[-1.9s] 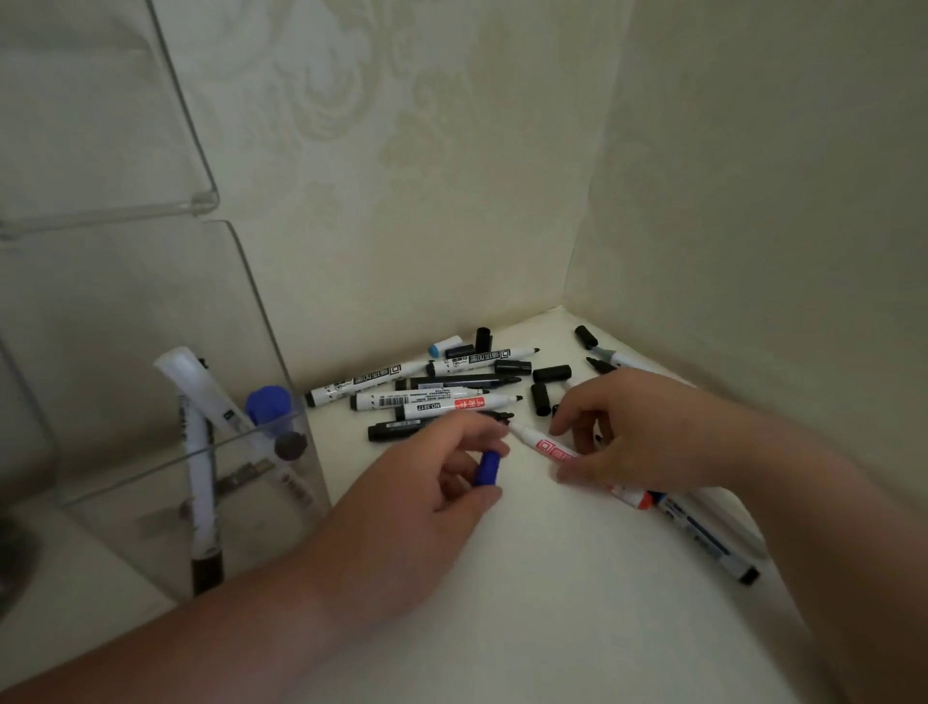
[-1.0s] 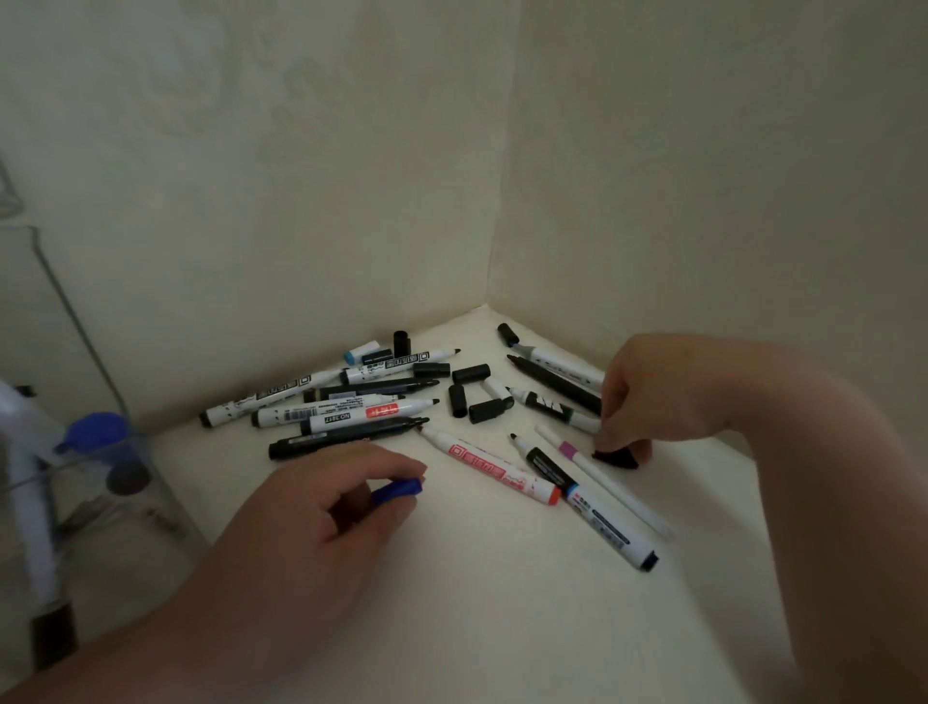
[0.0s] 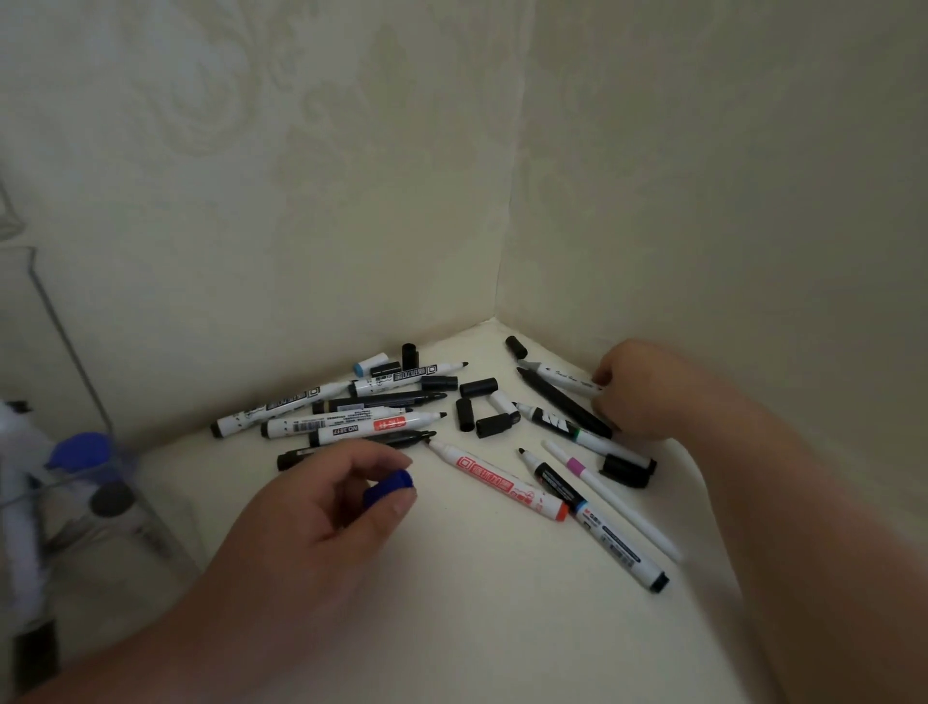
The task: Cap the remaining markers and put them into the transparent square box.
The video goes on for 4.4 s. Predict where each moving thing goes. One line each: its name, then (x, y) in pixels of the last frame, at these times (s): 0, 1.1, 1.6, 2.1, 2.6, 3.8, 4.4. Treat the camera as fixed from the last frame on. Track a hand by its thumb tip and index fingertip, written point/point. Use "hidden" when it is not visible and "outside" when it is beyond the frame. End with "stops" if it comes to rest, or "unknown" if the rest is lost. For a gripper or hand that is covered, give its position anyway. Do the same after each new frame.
white marker with light blue tip: (571, 382) (352, 430) (349, 440) (418, 486) (392, 501) (393, 527) (396, 503)
white cap with light blue end: (371, 363) (371, 363) (431, 350) (514, 331) (517, 409) (457, 494) (427, 406)
left hand: (417, 502)/(412, 458) (355, 441)/(376, 451) (332, 420)/(356, 457) (401, 498)/(436, 484) (418, 496)/(432, 462) (430, 516)/(449, 486) (400, 477)/(431, 466)
right hand: (608, 398)/(602, 395) (380, 341)/(383, 348) (352, 360)/(374, 348) (511, 357)/(491, 338) (512, 425)/(474, 432) (433, 501)/(428, 494) (423, 436)/(421, 390)

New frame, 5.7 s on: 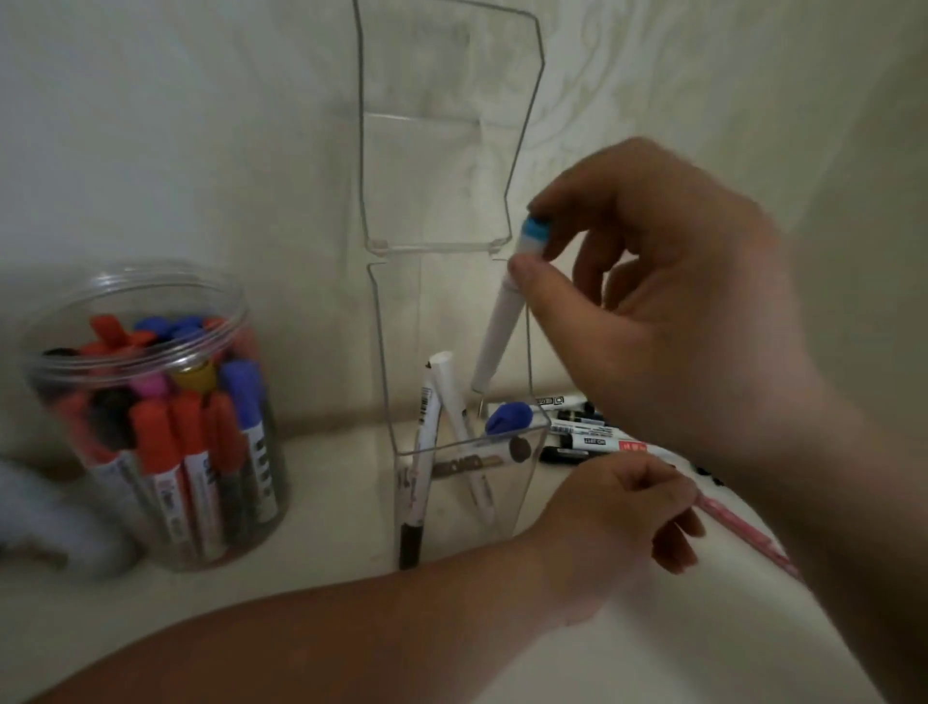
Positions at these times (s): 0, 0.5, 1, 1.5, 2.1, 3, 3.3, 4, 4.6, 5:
white marker with light blue tip: (502, 322) (488, 389) stops
white cap with light blue end: (529, 247) (500, 365) stops
black marker with white lettering: (571, 456) (571, 456) (646, 463) (615, 476) (616, 457) (633, 473) (638, 465) (678, 478) (674, 485) (692, 493)
black marker with gold label: (624, 423) (624, 423) (624, 423) (624, 423) (624, 423) (608, 423) (655, 375) (794, 482) (747, 484) (715, 498)
black marker cap: (760, 473) (760, 473) (771, 474) (759, 459) (716, 553) (725, 543) stops
left hand: (681, 488)/(700, 510) (630, 485)/(653, 450) (616, 498)/(641, 462) (595, 479)/(612, 466) (609, 427)/(648, 434) (630, 449)/(636, 452) (625, 441)/(646, 438) (684, 473)/(675, 459) (666, 501)/(689, 461) (706, 529)/(684, 471)
right hand: (520, 252)/(537, 208) (810, 394)/(813, 399) (747, 473)/(727, 450) (744, 469)/(721, 444) (707, 549)/(690, 553) (642, 417)/(630, 415) (681, 400)/(670, 384) (791, 469)/(743, 397) (712, 494)/(726, 527) (710, 498)/(711, 516)

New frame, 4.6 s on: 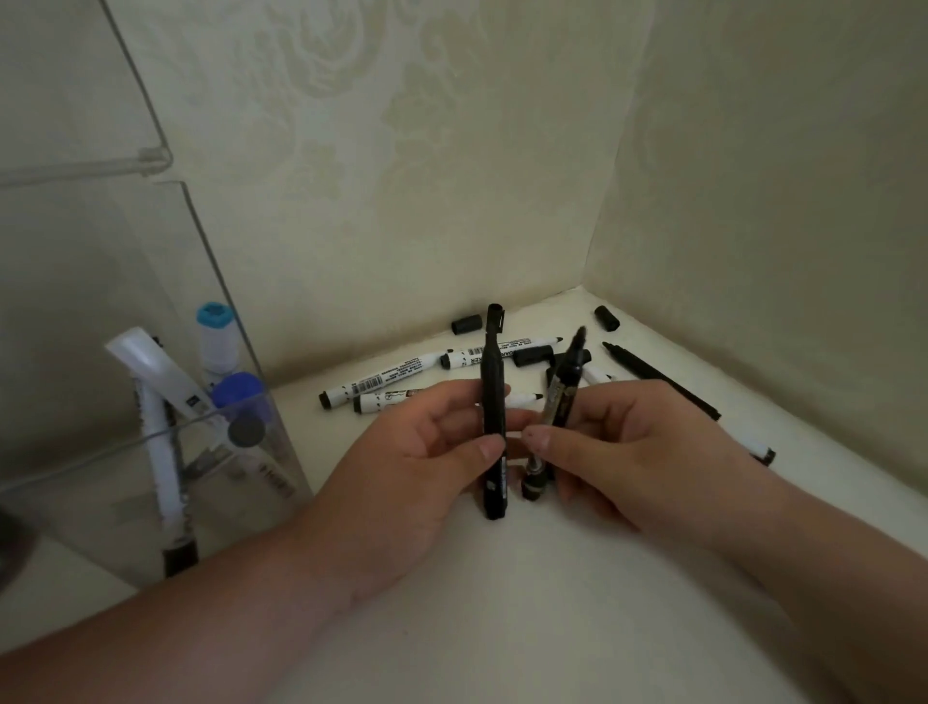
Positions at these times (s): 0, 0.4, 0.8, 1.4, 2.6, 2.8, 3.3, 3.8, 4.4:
black marker with white lettering: (493, 427) (505, 434) (499, 439) (489, 432) (486, 444) (479, 446) (473, 452) (449, 448) (452, 457)
black marker with gold label: (554, 414) (530, 434) (524, 437) (517, 427) (510, 441) (502, 443) (503, 445) (477, 434) (474, 444)
plain black marker: (660, 379) (660, 379) (660, 379) (677, 376) (534, 453) (526, 446) (540, 445) (512, 426) (504, 433)
left hand: (492, 444)/(513, 396) (523, 470)/(506, 408) (522, 467)/(514, 410) (515, 469)/(508, 399) (515, 468)/(530, 431) (532, 483)/(534, 431) (538, 485)/(548, 440) (517, 455)/(522, 431) (506, 470)/(525, 447)
right hand: (526, 430)/(542, 464) (532, 434)/(534, 453) (547, 432)/(523, 431) (697, 389)/(719, 399) (541, 463)/(536, 445) (530, 460)/(543, 436) (715, 335)/(726, 348) (635, 353)/(634, 354) (553, 463)/(540, 464)

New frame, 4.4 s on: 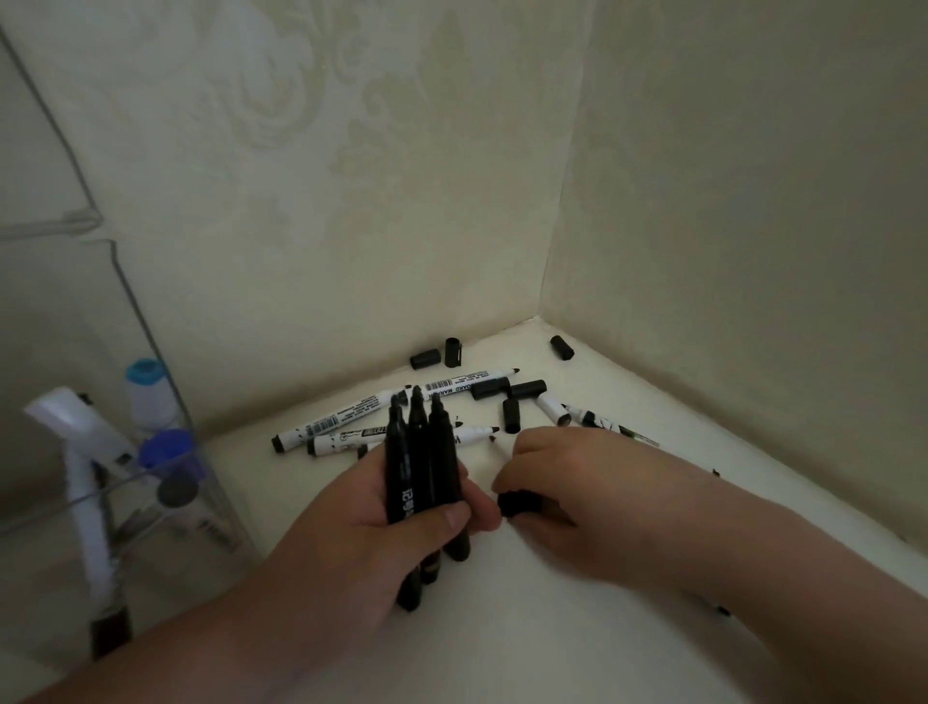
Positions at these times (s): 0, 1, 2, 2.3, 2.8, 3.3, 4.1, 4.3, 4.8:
black marker with white lettering: (402, 501) (399, 490) (407, 468) (404, 462) (397, 481) (400, 481) (402, 482) (404, 476) (409, 502)
black marker with gold label: (422, 486) (422, 477) (425, 451) (424, 449) (420, 470) (422, 471) (426, 473) (428, 465) (441, 488)
plain black marker: (447, 476) (443, 470) (427, 447) (426, 458) (440, 465) (442, 467) (444, 467) (443, 467) (462, 493)
black marker cap: (519, 502) (508, 459) (500, 456) stops
black marker cap: (425, 359) (425, 359) (421, 363) (445, 300) (554, 461) (529, 469) (525, 462) (525, 457) (536, 389)
left hand: (456, 510)/(475, 486) (459, 488)/(470, 486) (454, 483)/(460, 467) (451, 475)/(459, 466) (457, 482)/(473, 488) (453, 484)/(470, 486) (462, 487)/(474, 463) (452, 479)/(470, 458) (483, 503)/(509, 469)
right hand: (507, 499)/(495, 500) (508, 474)/(496, 449) (433, 350)/(417, 354) (452, 312)/(434, 295) (551, 474)/(546, 440) (530, 470)/(517, 438) (528, 468)/(530, 431) (521, 460)/(524, 445) (552, 401)/(539, 374)

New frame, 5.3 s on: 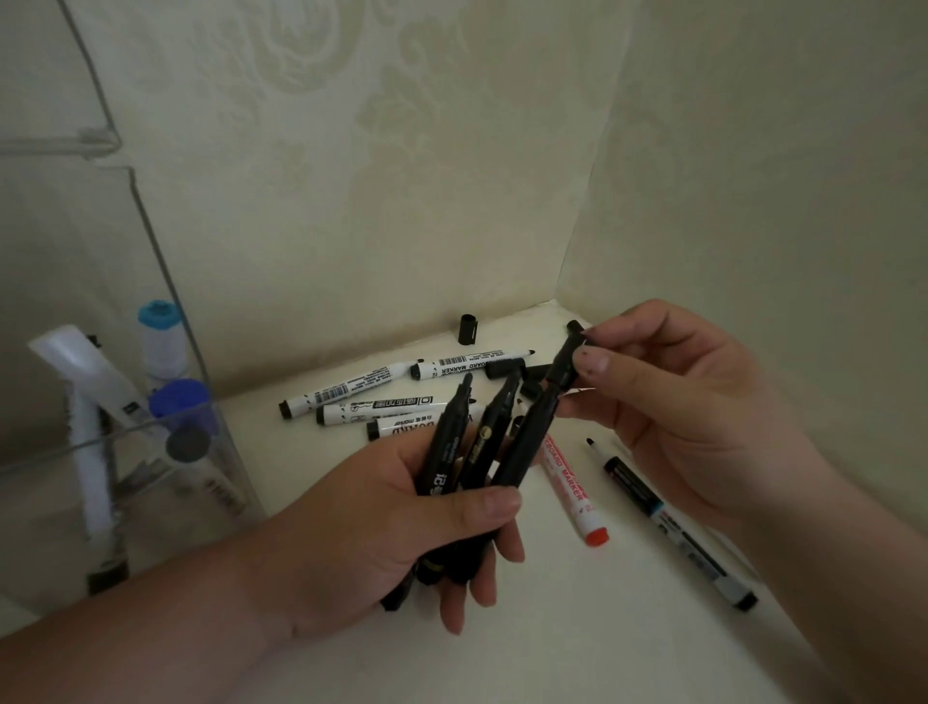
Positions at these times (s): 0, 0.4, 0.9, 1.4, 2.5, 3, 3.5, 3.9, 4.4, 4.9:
black marker with white lettering: (434, 479) (428, 477) (440, 474) (454, 469) (477, 491) (496, 491) (495, 505) (499, 513) (497, 496) (419, 470)
black marker with gold label: (477, 467) (467, 461) (480, 461) (492, 465) (514, 489) (535, 492) (535, 501) (542, 512) (538, 498) (450, 446)
plain black marker: (510, 472) (505, 465) (514, 475) (522, 485) (545, 508) (563, 513) (563, 521) (569, 527) (564, 521) (489, 440)
black marker cap: (567, 361) (549, 384) (600, 324) (519, 404) (553, 447) (576, 396) (539, 450) (535, 478) (631, 397) (644, 409)
left hand: (522, 502)/(528, 476) (506, 495)/(497, 512) (511, 491)/(501, 500) (531, 496)/(537, 475) (535, 528)/(516, 559) (548, 536)/(535, 572) (558, 538)/(554, 567) (556, 540)/(549, 572) (550, 532)/(534, 558) (506, 489)/(506, 441)
right hand: (587, 366)/(593, 352) (556, 401)/(581, 376) (607, 328)/(644, 322) (570, 363)/(611, 368) (570, 455)/(561, 416) (608, 386)/(579, 362) (592, 431)/(555, 389) (567, 462)/(533, 426) (632, 401)/(620, 376) (614, 410)/(608, 405)

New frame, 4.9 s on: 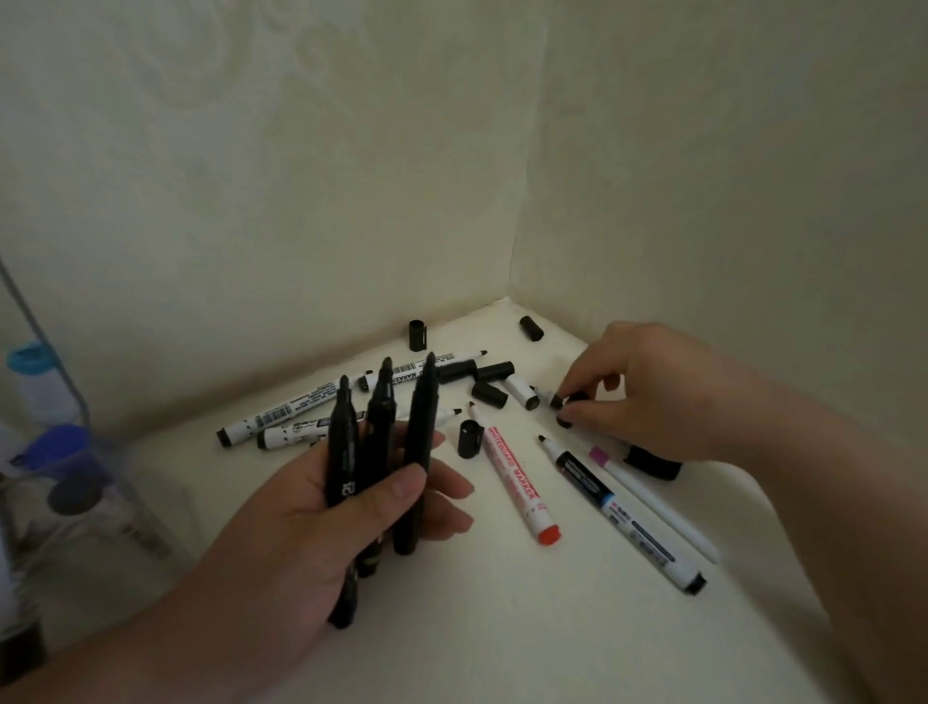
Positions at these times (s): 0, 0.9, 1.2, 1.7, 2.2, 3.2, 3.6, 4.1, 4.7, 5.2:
black marker with white lettering: (342, 494) (328, 481) (332, 483) (324, 478) (344, 488) (362, 488) (358, 476) (379, 485) (382, 487) (388, 483)
black marker with gold label: (376, 464) (369, 440) (375, 441) (356, 438) (387, 454) (404, 478) (396, 466) (423, 481) stops
plain black marker: (416, 454) (391, 449) (394, 450) (384, 447) (406, 478) (413, 516) (372, 575) (381, 589) stops
black marker cap: (571, 406) (516, 415) (516, 415) hidden hidden hidden hidden hidden hidden hidden
black marker cap: (489, 393) (489, 393) (475, 388) (482, 446) (494, 402) (459, 445) (441, 457) (486, 376) (470, 422) (470, 418)
left hand: (429, 505)/(440, 451) (396, 458)/(425, 436) (401, 464)/(428, 440) (394, 451)/(421, 440) (427, 470)/(439, 476) (461, 484)/(416, 558) (442, 491)/(434, 530) (460, 509)/(448, 548) (462, 515)/(446, 551) (467, 496)/(438, 550)
right hand: (560, 405)/(555, 401) (505, 351)/(502, 345) (472, 386)/(472, 385) (479, 452)/(480, 420) (497, 403)/(513, 391) (463, 455)/(504, 434) (453, 462)/(468, 453) (504, 383)/(520, 371) (481, 452)/(507, 432) (478, 422)/(512, 414)

